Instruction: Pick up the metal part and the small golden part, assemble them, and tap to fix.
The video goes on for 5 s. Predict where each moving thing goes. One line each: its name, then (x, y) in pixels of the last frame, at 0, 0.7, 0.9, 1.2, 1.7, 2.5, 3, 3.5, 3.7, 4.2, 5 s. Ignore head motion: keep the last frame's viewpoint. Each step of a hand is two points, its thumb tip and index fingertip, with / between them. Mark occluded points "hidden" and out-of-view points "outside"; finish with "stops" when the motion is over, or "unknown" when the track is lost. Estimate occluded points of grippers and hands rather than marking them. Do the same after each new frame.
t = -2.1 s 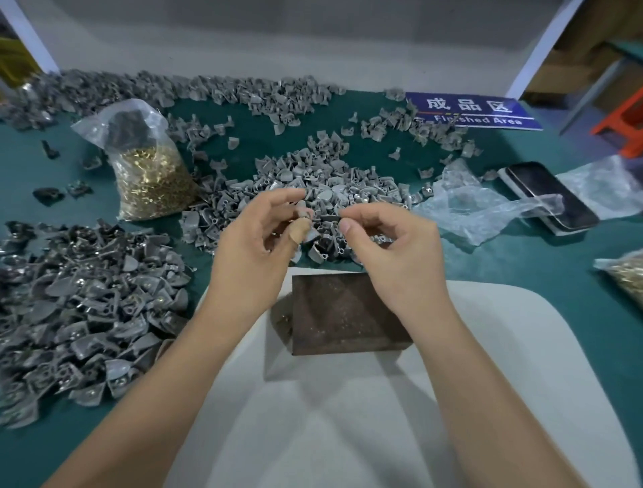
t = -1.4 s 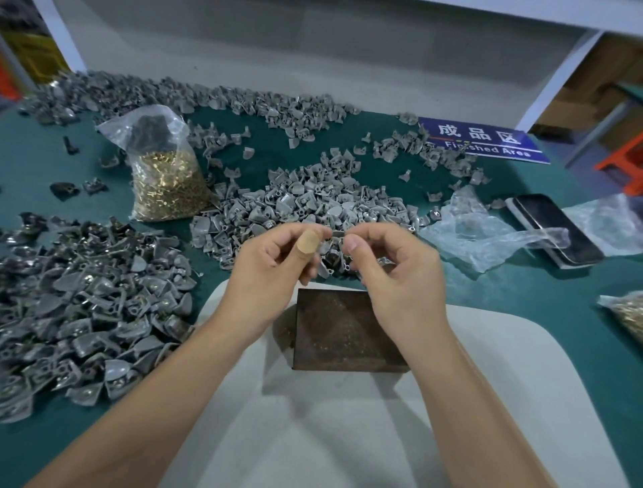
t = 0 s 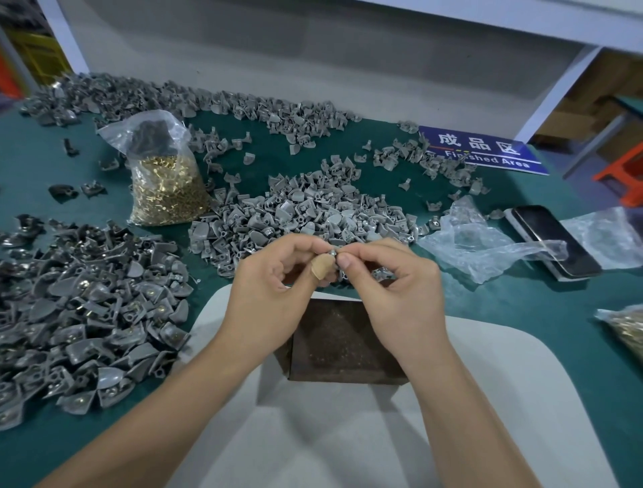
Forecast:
wooden-handled hammer: hidden hidden hidden (422, 315) (439, 304) (395, 329) (393, 332) (392, 318) (421, 301) (394, 324) (408, 316)
small gray metal part: (334, 259) (338, 263) (353, 285) (353, 331) (347, 331) stops
tiny golden pin: (337, 253) (340, 258) (356, 282) (353, 328) (347, 329) stops
left hand: (330, 256)/(331, 249) (331, 263)/(332, 255) (348, 291)/(348, 281) (346, 319)/(346, 326) (342, 320)/(339, 322) (339, 320)/(337, 310) (332, 324)/(334, 321) (331, 325)/(334, 322) (335, 325)/(335, 324) (336, 325)/(333, 321) (334, 319)/(332, 314)
right hand: (343, 259)/(338, 252) (348, 262)/(342, 256) (363, 289)/(357, 277) (432, 322)/(436, 311) (469, 332)/(447, 355) (422, 357)/(403, 382) (413, 361)/(408, 382) (404, 337)/(403, 354) (437, 325)/(422, 281) (411, 352)/(395, 305) (426, 344)/(413, 297)

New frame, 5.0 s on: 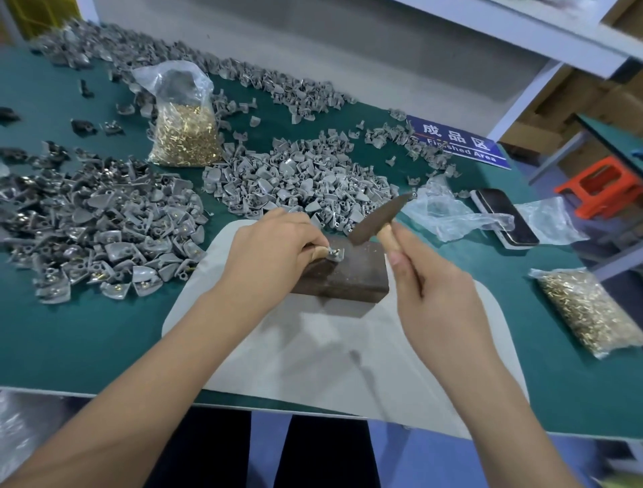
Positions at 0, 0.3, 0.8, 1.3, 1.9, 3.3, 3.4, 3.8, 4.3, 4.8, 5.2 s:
wooden-handled hammer: (387, 235) (388, 239) (405, 216) (393, 223) (364, 245) (395, 225) (366, 246) (372, 241) (378, 238) (367, 244) (394, 224)
right hand: (399, 254)/(392, 223) (399, 259)/(390, 226) (417, 243)/(417, 203) (399, 251)/(395, 212) (373, 265)/(364, 231) (402, 254)/(397, 216) (380, 263)/(370, 231) (390, 261)/(379, 228) (388, 261)/(380, 226) (378, 263)/(368, 231) (399, 252)/(395, 212)

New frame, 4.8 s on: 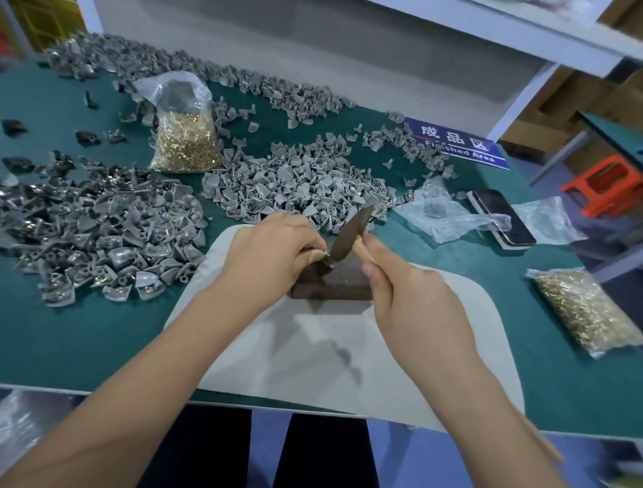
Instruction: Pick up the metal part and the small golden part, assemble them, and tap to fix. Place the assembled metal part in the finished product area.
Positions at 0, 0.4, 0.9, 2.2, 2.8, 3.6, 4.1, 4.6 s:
wooden-handled hammer: (360, 247) (387, 228) (411, 263) (404, 242) stops
small gray metal part: (330, 261) (332, 261) (305, 235) hidden hidden hidden hidden hidden
small gray metal part: hidden hidden hidden hidden hidden (309, 210) (316, 200) (321, 197)
tiny golden pin: hidden hidden hidden hidden hidden (343, 194) (338, 191) (326, 194)
left hand: (326, 246)/(327, 246) (326, 246)/(327, 247) (296, 233)/(296, 234) (262, 209)/(271, 207) (259, 202)/(264, 199) (302, 228)/(310, 208) (317, 210)/(321, 188) (325, 206)/(323, 188)
right hand: (370, 265)/(361, 234) (389, 254)/(385, 216) (428, 297)/(420, 256) (302, 210)/(299, 216) (259, 245)/(263, 254) (348, 200)/(342, 190) (342, 189)/(341, 190) (328, 199)/(326, 195)

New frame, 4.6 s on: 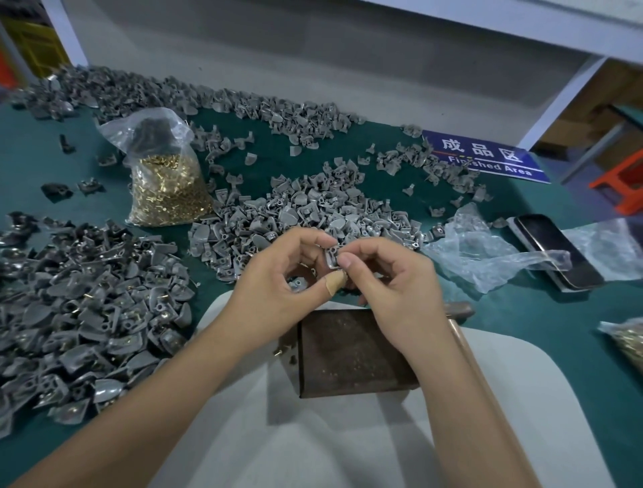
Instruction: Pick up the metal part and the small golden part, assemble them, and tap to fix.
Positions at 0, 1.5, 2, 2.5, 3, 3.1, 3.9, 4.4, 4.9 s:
wooden-handled hammer: (454, 327) (454, 327) (454, 327) (454, 327) (454, 327) (454, 327) (454, 327) (495, 315) (417, 332)
small gray metal part: (333, 258) (335, 262) (333, 252) (334, 257) (335, 258) (336, 259) (382, 312) (372, 325) (369, 325)
tiny golden pin: (339, 254) (338, 256) (336, 249) (335, 253) (337, 254) (338, 255) (381, 310) (372, 324) hidden
left hand: (338, 270)/(334, 245) (330, 263)/(332, 252) (326, 252)/(329, 247) (328, 257)/(332, 249) (329, 257)/(333, 248) (329, 260)/(334, 249) (374, 304)/(376, 302) (365, 324)/(363, 320) (358, 322)/(358, 314)
right hand: (342, 258)/(339, 255) (342, 260)/(338, 252) (342, 253)/(339, 244) (338, 258)/(334, 251) (342, 257)/(339, 250) (342, 257)/(339, 250) (447, 289)/(439, 290) (508, 327)/(488, 350) (432, 332)/(425, 342)

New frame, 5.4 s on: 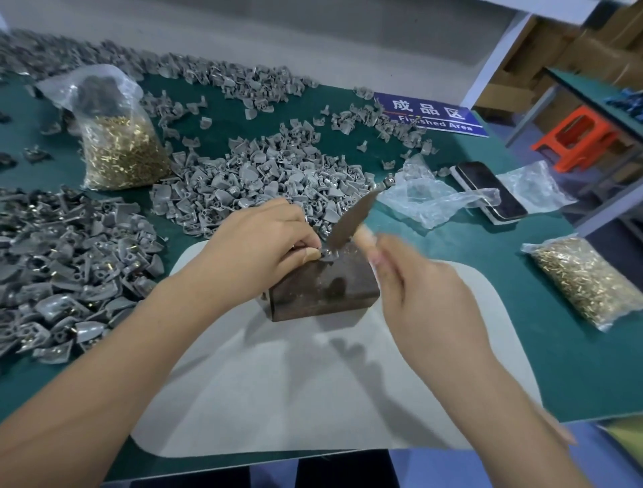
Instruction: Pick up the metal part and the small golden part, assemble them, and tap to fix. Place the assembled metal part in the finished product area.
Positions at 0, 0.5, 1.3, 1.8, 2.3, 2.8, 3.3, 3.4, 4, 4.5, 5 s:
wooden-handled hammer: (363, 233) (354, 241) (385, 214) (388, 211) (359, 239) (372, 243) (429, 273) (419, 269) stops
small gray metal part: (328, 256) (329, 257) (329, 252) (330, 252) (328, 255) (329, 252) (196, 268) (148, 266) (80, 266) hidden hidden
tiny golden pin: hidden hidden (328, 251) (328, 251) (328, 251) (328, 251) (195, 267) hidden hidden hidden hidden
left hand: (318, 250)/(319, 247) (318, 252)/(319, 249) (321, 246)/(322, 245) (321, 249)/(322, 246) (315, 250)/(318, 249) (318, 250)/(314, 252) (180, 281)/(176, 284) (133, 278)/(128, 282) (60, 264)/(54, 267) (188, 260)/(191, 264) (225, 239)/(229, 245)
right hand: (379, 247)/(375, 254) (363, 259)/(364, 255) (391, 251)/(379, 200) (399, 245)/(389, 195) (377, 264)/(366, 215) (387, 271)/(381, 223) (419, 288)/(416, 269) (389, 259)/(386, 244) (125, 254)/(118, 251) (218, 284)/(230, 276) (248, 277)/(234, 260)

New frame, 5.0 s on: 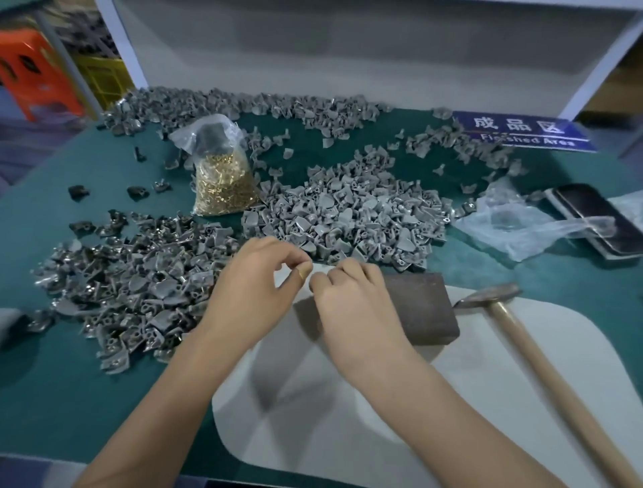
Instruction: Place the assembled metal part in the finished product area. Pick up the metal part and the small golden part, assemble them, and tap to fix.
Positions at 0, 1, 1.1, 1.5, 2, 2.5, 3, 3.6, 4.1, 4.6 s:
small gray metal part: hidden (406, 222) (407, 228) (394, 228) (398, 230) (395, 230) (391, 227) (400, 233) (397, 271) (401, 293)
tiny golden pin: hidden hidden hidden (410, 222) (401, 224) (397, 226) (393, 227) (401, 232) (400, 270) (396, 283)
left hand: (305, 264)/(308, 270) (398, 228)/(404, 218) (400, 232)/(404, 221) (385, 229)/(388, 222) (394, 232)/(395, 226) (391, 230)/(393, 224) (387, 230)/(387, 225) (394, 235)/(398, 226) (395, 277)/(395, 271) (404, 297)/(398, 292)
right hand: (324, 302)/(311, 284) (431, 213)/(406, 225) (427, 210)/(408, 230) (414, 225)/(408, 210) (404, 225)/(402, 220) (399, 229)/(399, 220) (398, 230)/(395, 222) (405, 236)/(402, 229) (406, 277)/(401, 271) (404, 294)/(397, 292)

